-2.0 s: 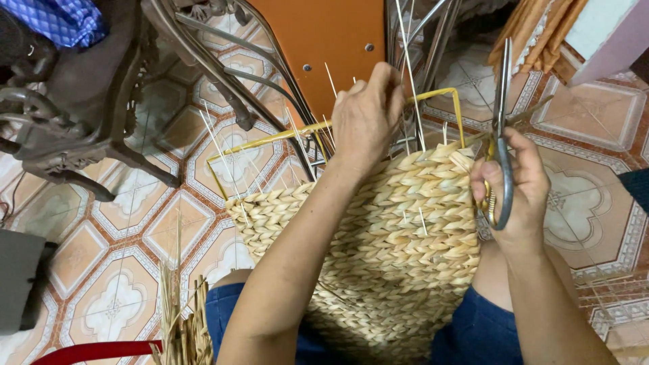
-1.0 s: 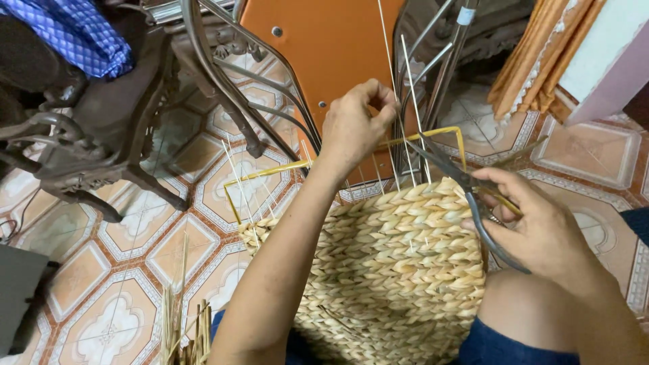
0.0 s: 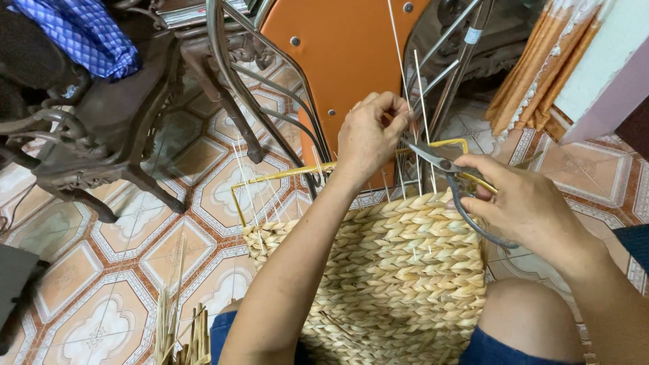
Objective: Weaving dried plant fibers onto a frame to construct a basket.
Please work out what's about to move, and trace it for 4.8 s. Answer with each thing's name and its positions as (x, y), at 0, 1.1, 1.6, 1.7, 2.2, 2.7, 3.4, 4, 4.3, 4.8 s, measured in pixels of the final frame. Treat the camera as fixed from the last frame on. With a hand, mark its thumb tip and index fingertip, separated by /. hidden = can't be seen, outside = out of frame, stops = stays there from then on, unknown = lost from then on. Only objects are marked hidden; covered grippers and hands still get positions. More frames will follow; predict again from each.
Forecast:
thin white stick: (399, 56) (439, 99) (451, 104) (449, 103) (440, 102) (382, 101) (523, 150) (487, 143) (463, 205) (473, 173)
short brown fiber strand: (527, 160) (527, 160) (527, 160) (527, 160) (527, 160) (527, 160) (527, 160) (499, 167) (435, 171) (432, 170)
left hand: (410, 113)/(401, 117) (409, 178)/(406, 176) (412, 186)/(410, 182) (413, 185)/(409, 181) (408, 189)/(405, 186) (408, 186)/(403, 188) (442, 212)/(439, 211) (467, 200)/(462, 188) (456, 191)/(451, 191) (454, 186)/(449, 199)
right hand: (456, 205)/(460, 170) (456, 248)/(449, 242) (437, 227)/(434, 225) (439, 227)/(437, 225) (448, 218)/(446, 219) (493, 205)/(483, 216) (512, 181)/(495, 183) (475, 200)/(470, 194) (461, 227)/(463, 215) (472, 202)/(473, 199)

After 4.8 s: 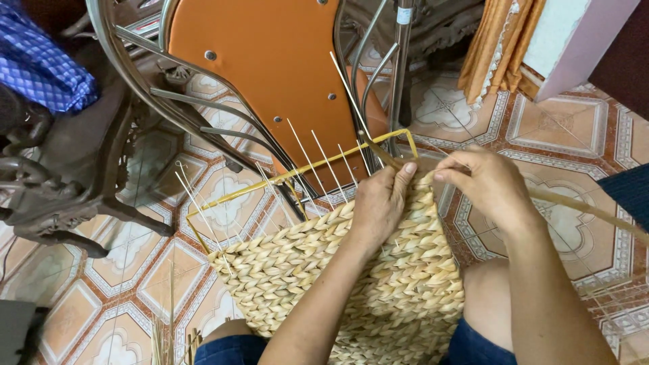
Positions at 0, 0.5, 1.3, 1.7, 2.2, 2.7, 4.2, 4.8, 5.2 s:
thin white stick: (434, 148) (419, 157) (480, 117) (478, 117) hidden hidden (449, 101) (441, 105) (396, 107)
short brown fiber strand: (382, 154) (394, 165) (410, 179) (407, 196) (402, 188) (390, 137) (356, 197) (349, 201) (367, 195)
long pale fiber strand: (578, 206) hidden hidden (411, 64) (370, 193) (348, 298) (371, 310) (378, 298) (408, 324)
left hand: (412, 166)/(412, 178) (390, 180)/(400, 155) (411, 152)/(415, 158) (407, 204)/(397, 187) (394, 257)/(397, 258) (402, 197)/(403, 184) (428, 203)/(411, 183) (411, 191)/(404, 197) (455, 221)/(433, 225)
right hand: (437, 178)/(438, 175) (422, 167)/(418, 159) (432, 180)/(422, 166) (431, 181)/(424, 159) (433, 187)/(426, 175) (429, 165)/(424, 153) (435, 131)/(402, 128) (434, 143)/(429, 139) (420, 154)/(418, 151)

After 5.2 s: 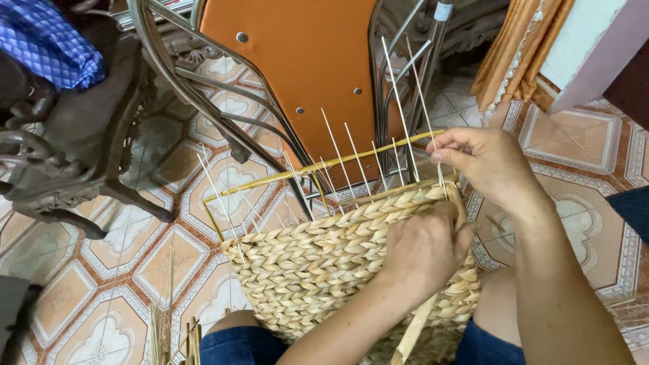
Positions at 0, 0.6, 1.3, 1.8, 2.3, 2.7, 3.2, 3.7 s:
short brown fiber strand: (380, 195) (402, 169) (428, 137) (445, 99) (409, 92) (394, 167) (404, 164) (411, 164)
long pale fiber strand: (418, 324) (341, 275) (456, 70) (215, 212) (250, 225) (279, 251) (285, 261) (290, 260)
left hand: (471, 225)/(448, 228) (400, 197)/(401, 193) (421, 184)/(416, 191) (388, 198)/(378, 198) (387, 189)/(381, 182) (395, 177)/(393, 176) (405, 175)/(400, 179) (411, 190)/(405, 198)
right hand: (437, 157)/(435, 154) (421, 196)/(416, 178) (441, 168)/(434, 164) (420, 175)/(419, 172) (404, 189)/(404, 183) (412, 177)/(415, 173) (421, 175)/(419, 170) (426, 171)/(422, 167)

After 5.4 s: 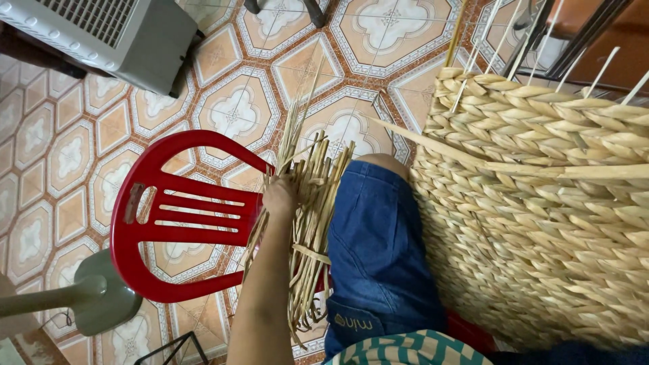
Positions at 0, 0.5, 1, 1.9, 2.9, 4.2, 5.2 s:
woven basket panel on yellow frame: hidden hidden (597, 201) (616, 205) (624, 197) (629, 192) (623, 195)
long pale fiber strand: hidden hidden (548, 168) (535, 146) (494, 122) outside outside
long pale fiber strand: (266, 228) (280, 196) (315, 189) (436, 167) (441, 134) (472, 166) outside
left hand: (296, 191)/(283, 189) (280, 133)/(281, 131) unknown

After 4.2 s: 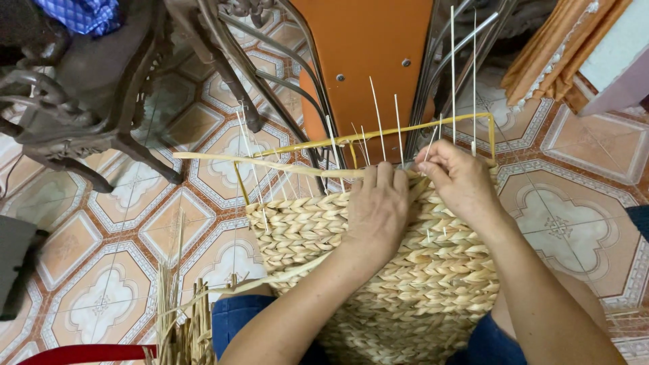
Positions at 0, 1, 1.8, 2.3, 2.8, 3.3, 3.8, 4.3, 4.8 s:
long pale fiber strand: (284, 167) (326, 84) (284, 204) (251, 208) (252, 214) (256, 217) (243, 250) (264, 226) (269, 79)
long pale fiber strand: (284, 275) (380, 235) (302, 254) (246, 268) (255, 263) (411, 89) (263, 226) (244, 257) (221, 242)
left hand: (405, 199)/(395, 181) (400, 171)/(398, 170) (381, 218)/(387, 178) (359, 192)/(362, 184) (362, 176)/(364, 171) (389, 175)/(387, 168) (361, 189)/(360, 174) (362, 211)/(368, 188) (371, 182)/(362, 179)
right hand: (422, 166)/(420, 165) (415, 169)/(414, 167) (410, 168)/(409, 162) (393, 198)/(388, 174) (392, 185)/(391, 180) (407, 167)/(404, 163) (393, 184)/(383, 179) (404, 167)/(400, 162) (382, 183)/(382, 181)

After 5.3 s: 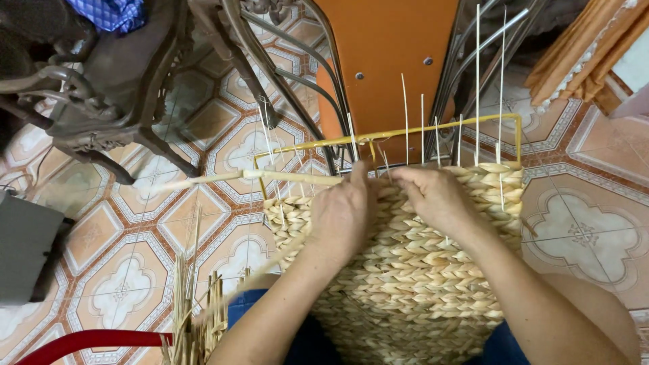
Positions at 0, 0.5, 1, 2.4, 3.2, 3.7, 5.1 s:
long pale fiber strand: (259, 174) (265, 212) (255, 215) (422, 112) (386, 155) (260, 156) (270, 214)
long pale fiber strand: (266, 267) (276, 210) (285, 161) (376, 211) (368, 219) (360, 229) (382, 77)
left hand: (379, 183)/(371, 178) (359, 212)/(368, 187) (383, 206)/(370, 195) (374, 173)/(367, 169) (347, 179)/(354, 187) (290, 180)/(301, 186) (376, 181)/(371, 183)
right hand: (402, 184)/(392, 185) (402, 176)/(400, 175) (387, 184)/(389, 180) (399, 175)/(405, 141) (400, 174)/(409, 155) (402, 177)/(407, 160) (395, 169)/(390, 165)

